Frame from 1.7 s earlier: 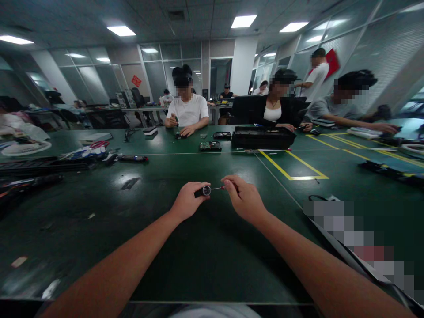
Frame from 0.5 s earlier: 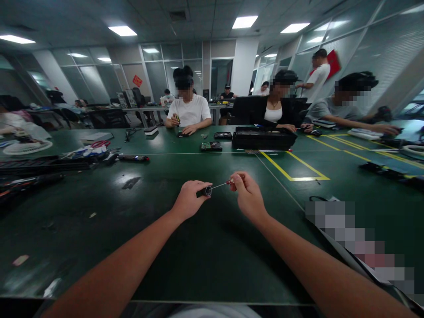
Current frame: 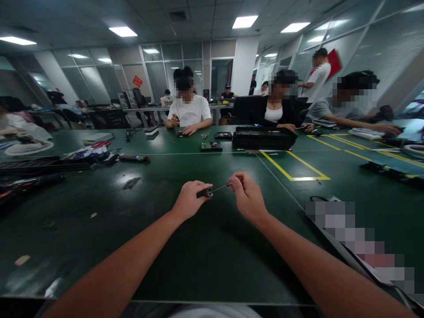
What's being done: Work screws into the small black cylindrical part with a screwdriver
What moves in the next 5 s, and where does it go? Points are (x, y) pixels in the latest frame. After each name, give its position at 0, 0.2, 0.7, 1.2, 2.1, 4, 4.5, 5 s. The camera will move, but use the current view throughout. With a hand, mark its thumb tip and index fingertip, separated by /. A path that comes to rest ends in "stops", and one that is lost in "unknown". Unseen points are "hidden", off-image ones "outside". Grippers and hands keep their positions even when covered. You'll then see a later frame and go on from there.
small black cylindrical part: (205, 193) (206, 194) (205, 192) (196, 181) (202, 196) hidden hidden (134, 183)
left hand: (209, 197)/(213, 185) (209, 198)/(214, 187) (210, 197)/(213, 185) (202, 183)/(201, 173) (208, 199)/(205, 198) unknown

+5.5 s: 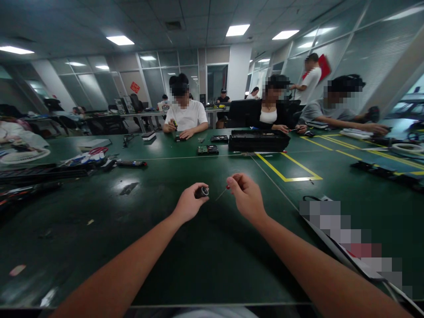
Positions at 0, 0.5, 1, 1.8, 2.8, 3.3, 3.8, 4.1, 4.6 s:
small red-handled screwdriver: (227, 187) (221, 186) (220, 188) (220, 190) (225, 185) (222, 188) (219, 191) stops
right hand: (228, 178)/(228, 184) (225, 182)/(223, 182) (220, 185)/(225, 190) (222, 185)/(220, 185) (232, 175)/(230, 180) (226, 181)/(223, 185) (220, 189)/(217, 187) (222, 184)/(220, 189) (222, 185)/(217, 187)

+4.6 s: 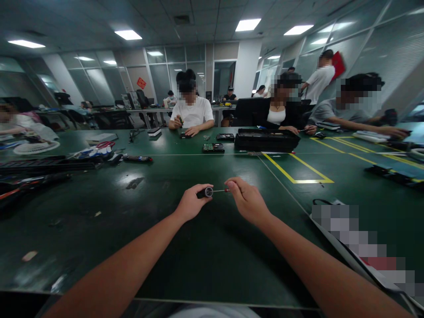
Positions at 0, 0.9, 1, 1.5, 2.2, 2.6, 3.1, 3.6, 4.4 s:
small red-handled screwdriver: (226, 190) (227, 184) (230, 184) (228, 185) (225, 188) (225, 190) (226, 190) (233, 185) (233, 186)
right hand: (230, 184)/(224, 185) (232, 179)/(228, 181) (236, 176)/(232, 180) (233, 179)/(230, 182) (226, 187)/(223, 185) (227, 189)/(221, 181) (228, 189)/(224, 180) (242, 174)/(239, 180) (238, 178)/(236, 183)

